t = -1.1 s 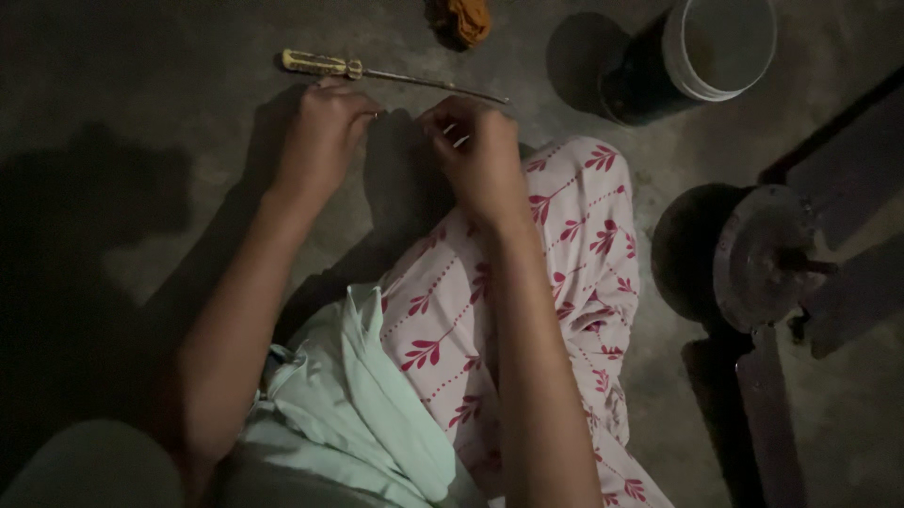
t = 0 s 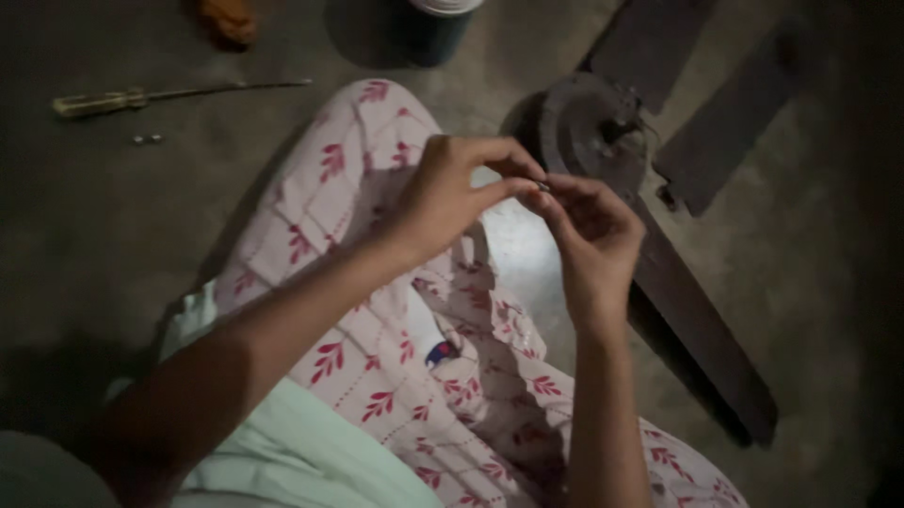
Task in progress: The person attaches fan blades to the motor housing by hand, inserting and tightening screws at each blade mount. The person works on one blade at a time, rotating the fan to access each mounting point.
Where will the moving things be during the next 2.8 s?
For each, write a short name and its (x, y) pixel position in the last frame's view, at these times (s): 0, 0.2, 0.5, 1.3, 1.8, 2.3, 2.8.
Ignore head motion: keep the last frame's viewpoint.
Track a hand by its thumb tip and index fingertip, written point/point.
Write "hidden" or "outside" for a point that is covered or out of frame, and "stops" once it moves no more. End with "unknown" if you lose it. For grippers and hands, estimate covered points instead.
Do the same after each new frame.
small metal screw: (544, 185) (606, 200) (629, 207) hidden hidden hidden hidden
left hand: (527, 187)/(533, 176) (597, 197)/(600, 190) (620, 209)/(625, 196) (602, 199)/(623, 188) (601, 210)/(630, 188) (596, 216)/(628, 191) (590, 213)/(626, 189)
right hand: (543, 198)/(547, 181) (607, 211)/(606, 197) (639, 214)/(637, 212) (655, 239)/(648, 240) (653, 243)/(646, 243) (648, 237)/(644, 235) (648, 236)/(643, 235)

